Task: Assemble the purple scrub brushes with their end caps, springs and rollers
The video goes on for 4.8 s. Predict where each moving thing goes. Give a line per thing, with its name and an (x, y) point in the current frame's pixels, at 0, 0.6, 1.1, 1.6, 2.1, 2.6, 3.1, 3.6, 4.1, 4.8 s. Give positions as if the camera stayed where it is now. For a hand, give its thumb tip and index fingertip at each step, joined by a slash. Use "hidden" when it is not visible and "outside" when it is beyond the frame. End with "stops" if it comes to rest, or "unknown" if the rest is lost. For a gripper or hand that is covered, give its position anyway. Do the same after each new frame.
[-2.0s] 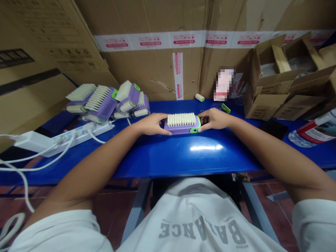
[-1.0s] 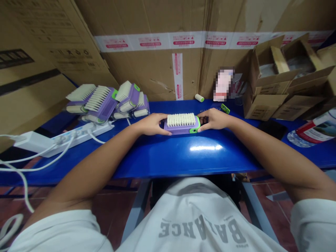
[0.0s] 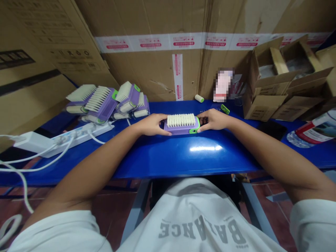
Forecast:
purple scrub brush with white bristles: (182, 125) (181, 125) (181, 125) (181, 125) (181, 125) (181, 125) (181, 125) (181, 125) (171, 114) (177, 122)
left hand: (171, 135)/(175, 120) (171, 135)/(175, 120) (171, 135)/(176, 120) (171, 135)/(176, 119) (172, 135)/(175, 120) (171, 135)/(175, 120) (172, 135)/(176, 119) (171, 135)/(175, 118) (173, 125)/(166, 107) (169, 124)/(169, 119)
right hand: (196, 134)/(195, 125) (196, 134)/(194, 126) (196, 134)/(194, 125) (196, 134)/(194, 126) (196, 134)/(194, 125) (196, 134)/(194, 125) (195, 134)/(195, 127) (195, 134)/(194, 126) (203, 115)/(202, 107) (221, 111)/(219, 108)

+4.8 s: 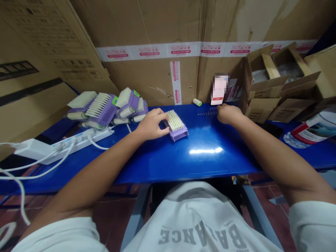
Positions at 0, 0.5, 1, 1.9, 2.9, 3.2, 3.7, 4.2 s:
purple scrub brush with white bristles: (176, 125) (175, 125) (169, 123) (170, 124) stops
thin metal coil spring: (206, 114) (203, 114) (203, 118) (203, 118) (203, 118) (201, 119) (200, 120) (199, 120)
left hand: (168, 128)/(169, 123) (173, 128)/(168, 119) (170, 124)/(165, 115) (161, 137)/(164, 120) (165, 137)/(167, 121) stops
right hand: (219, 114)/(217, 111) (215, 120)/(213, 118) (219, 119)/(210, 115) (218, 112)/(218, 113) (220, 116)/(212, 112) (218, 122)/(210, 115) (218, 127)/(209, 119) (217, 127)/(208, 118)

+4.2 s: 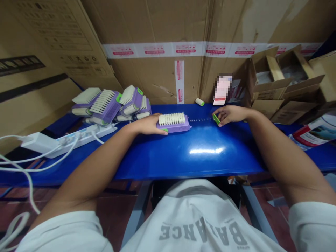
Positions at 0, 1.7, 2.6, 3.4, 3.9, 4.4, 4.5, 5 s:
right hand: (218, 127)/(210, 118) (216, 129)/(207, 120) (215, 130)/(207, 121) (214, 130)/(205, 121) stops

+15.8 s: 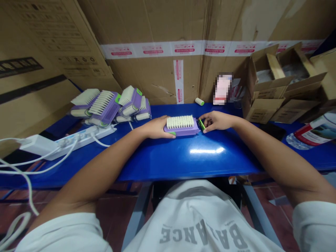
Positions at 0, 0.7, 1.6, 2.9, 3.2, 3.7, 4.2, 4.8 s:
right hand: (203, 134)/(195, 123) (202, 135)/(195, 124) (206, 134)/(198, 124) (210, 134)/(202, 125) (208, 134)/(200, 125) (207, 135)/(200, 125) (206, 135)/(199, 124) (205, 135)/(199, 126)

